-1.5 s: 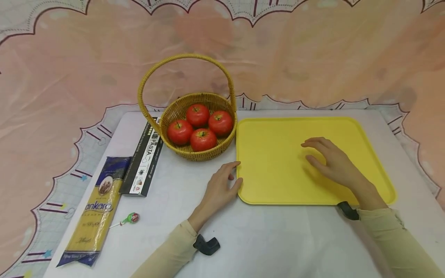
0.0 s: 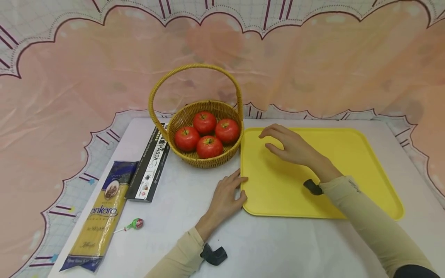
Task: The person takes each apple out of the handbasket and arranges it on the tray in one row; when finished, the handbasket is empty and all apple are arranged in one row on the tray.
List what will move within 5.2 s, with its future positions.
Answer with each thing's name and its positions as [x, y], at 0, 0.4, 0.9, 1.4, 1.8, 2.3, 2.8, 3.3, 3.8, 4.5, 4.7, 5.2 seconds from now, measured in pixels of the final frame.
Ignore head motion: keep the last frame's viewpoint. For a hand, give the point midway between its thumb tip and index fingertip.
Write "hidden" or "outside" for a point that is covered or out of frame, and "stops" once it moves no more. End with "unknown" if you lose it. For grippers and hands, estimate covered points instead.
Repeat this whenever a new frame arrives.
red apple: [227, 130] [227, 130] [227, 130] [227, 132] [224, 132] [223, 134] [223, 134] [223, 134] [223, 133] [229, 129] [234, 128] [248, 131]
right hand: [258, 143] [247, 139] [227, 132] [217, 133] [214, 137] [213, 139] [213, 139] [213, 138] [213, 136] [218, 131] [222, 131] [236, 133]

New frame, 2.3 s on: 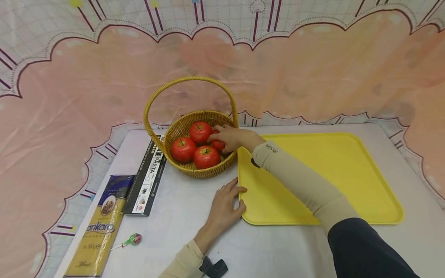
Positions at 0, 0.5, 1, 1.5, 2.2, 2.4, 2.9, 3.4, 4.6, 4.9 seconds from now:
red apple: [220, 142] [220, 142] [220, 142] [220, 141] [226, 137] [230, 136] [244, 139] [255, 145] [270, 161] [271, 161]
right hand: [210, 148] [210, 147] [210, 147] [210, 145] [214, 140] [218, 139] [233, 141] [243, 148] [258, 163] [259, 162]

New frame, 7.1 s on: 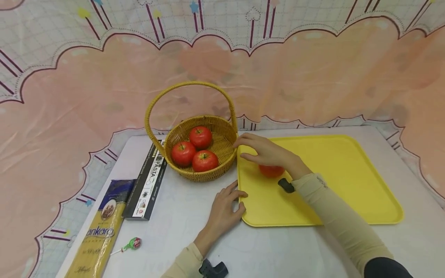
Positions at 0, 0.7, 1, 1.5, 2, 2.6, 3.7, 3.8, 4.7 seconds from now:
red apple: [205, 161] [205, 161] [205, 161] [205, 161] [203, 162] [203, 162] [207, 155] [208, 154] [215, 149]
right hand: [232, 152] [215, 156] [209, 157] [201, 164] [197, 166] [195, 167] [199, 157] [200, 155] [206, 151]

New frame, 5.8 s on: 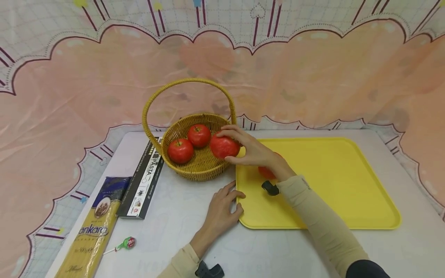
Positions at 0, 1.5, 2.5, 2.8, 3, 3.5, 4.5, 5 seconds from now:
red apple: [225, 146] [260, 152] [284, 154] [290, 153] [292, 154] [296, 156] [296, 163] [295, 164]
right hand: [217, 149] [252, 158] [273, 157] [279, 156] [280, 157] [283, 157] [284, 164] [283, 165]

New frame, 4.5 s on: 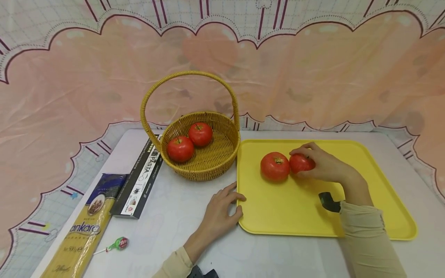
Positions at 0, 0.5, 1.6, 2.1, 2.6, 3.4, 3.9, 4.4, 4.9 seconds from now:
right hand: [289, 165] [288, 166] [281, 158] [258, 152] [235, 151] [210, 144] [203, 138] [196, 139] [195, 143]

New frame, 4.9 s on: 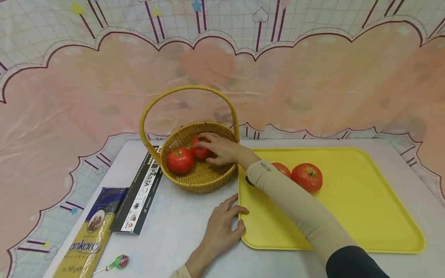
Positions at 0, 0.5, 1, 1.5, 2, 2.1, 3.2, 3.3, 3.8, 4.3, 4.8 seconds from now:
red apple: [202, 148] [206, 149] [208, 152] [209, 154] [209, 155] [210, 155] [216, 152] [217, 152] [222, 153] [227, 155] [234, 158]
right hand: [195, 153] [195, 153] [196, 157] [196, 160] [197, 158] [197, 157] [203, 153] [204, 152] [209, 154] [213, 157] [219, 162]

